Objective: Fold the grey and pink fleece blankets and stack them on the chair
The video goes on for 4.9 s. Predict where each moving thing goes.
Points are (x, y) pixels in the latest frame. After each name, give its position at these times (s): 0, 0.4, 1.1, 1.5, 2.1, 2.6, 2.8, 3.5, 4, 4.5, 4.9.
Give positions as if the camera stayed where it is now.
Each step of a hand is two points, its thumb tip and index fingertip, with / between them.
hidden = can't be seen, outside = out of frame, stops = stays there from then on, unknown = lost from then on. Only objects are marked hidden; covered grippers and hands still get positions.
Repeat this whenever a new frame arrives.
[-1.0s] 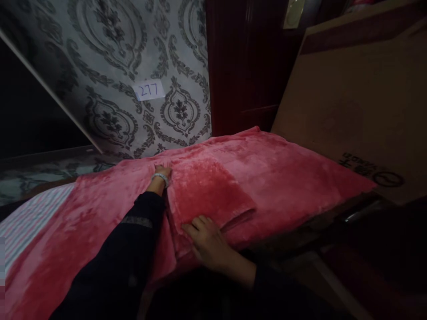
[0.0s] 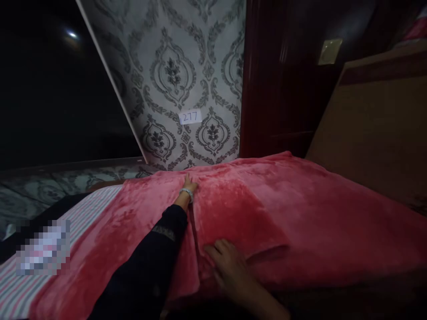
left hand: (201, 185)/(190, 172) (198, 176)/(192, 171) (201, 183)/(199, 174) (213, 206)/(208, 193) (211, 187)/(209, 180) (206, 188)/(196, 182) (206, 187)/(196, 181) (224, 254)/(225, 227) (157, 302)/(157, 263) (160, 293)/(172, 267) (150, 275)/(159, 265)
right hand: (217, 267)/(202, 255) (217, 268)/(202, 258) (218, 189)/(215, 174) (218, 191)/(219, 181) (220, 178)/(217, 174) (221, 183)/(222, 177) (222, 183)/(224, 177) (245, 213)/(243, 201) (248, 212)/(245, 200) (192, 250)/(185, 231) (182, 243)/(188, 221)

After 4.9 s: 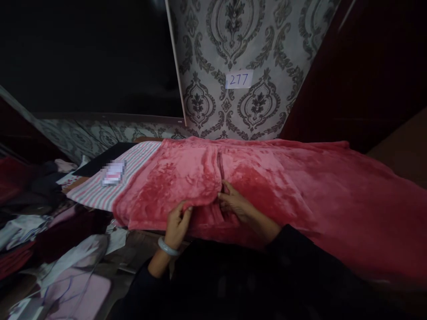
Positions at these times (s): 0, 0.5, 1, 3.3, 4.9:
pink fleece blanket: (219, 185) (217, 183) (217, 186) (177, 186) (205, 183)
left hand: (190, 208)/(195, 204) (198, 215)/(196, 194) (180, 222)/(191, 205) (137, 222)/(138, 219) (178, 171)/(183, 169)

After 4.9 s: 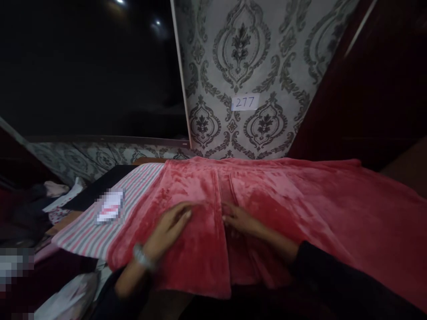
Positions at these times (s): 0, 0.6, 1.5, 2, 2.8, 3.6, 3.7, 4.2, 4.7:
pink fleece blanket: (223, 220) (234, 220) (236, 226) (238, 227) (238, 227) (238, 227) (238, 227) (237, 225) (233, 221)
left hand: (194, 211)/(198, 205) (216, 171)/(213, 171) (219, 177)/(215, 172) (225, 184)/(219, 175) (248, 184)/(243, 174) (263, 208)/(261, 192) (263, 208)/(261, 193) (248, 190)/(250, 186) (241, 189)/(237, 179)
right hand: (224, 217)/(217, 202) (219, 257)/(211, 230) (257, 228)/(249, 205) (245, 224)/(242, 205) (244, 272)/(241, 234) (262, 266)/(254, 240) (261, 270)/(255, 242) (281, 271)/(264, 250) (263, 266)/(251, 249)

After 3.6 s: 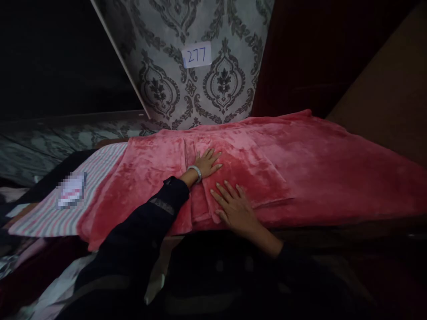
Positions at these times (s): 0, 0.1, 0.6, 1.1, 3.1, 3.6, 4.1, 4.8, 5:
pink fleece blanket: (197, 185) (197, 185) (195, 182) (194, 181) (193, 178) stops
left hand: (221, 165)/(221, 152) (221, 165)/(221, 153) (208, 152)/(211, 148) (203, 153)/(199, 145) unknown
right hand: (216, 207)/(211, 190) (215, 210)/(211, 192) (225, 205)/(214, 194) (216, 207)/(206, 197) (216, 206)/(205, 199) (241, 169)/(235, 158) (240, 160)/(238, 147) (227, 142)/(230, 136) (227, 142)/(231, 135)

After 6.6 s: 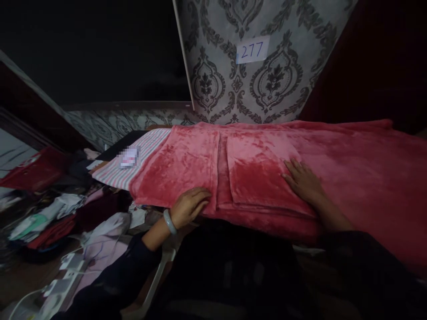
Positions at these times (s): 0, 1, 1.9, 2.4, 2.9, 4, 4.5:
left hand: (210, 208)/(215, 197) (206, 198)/(214, 192) (199, 193)/(203, 187) unknown
right hand: (282, 173)/(283, 162) (284, 174)/(283, 162) (235, 146)/(230, 139) (218, 135)/(212, 133) (213, 131)/(212, 133) (217, 145)/(212, 140) (198, 161)/(205, 147)

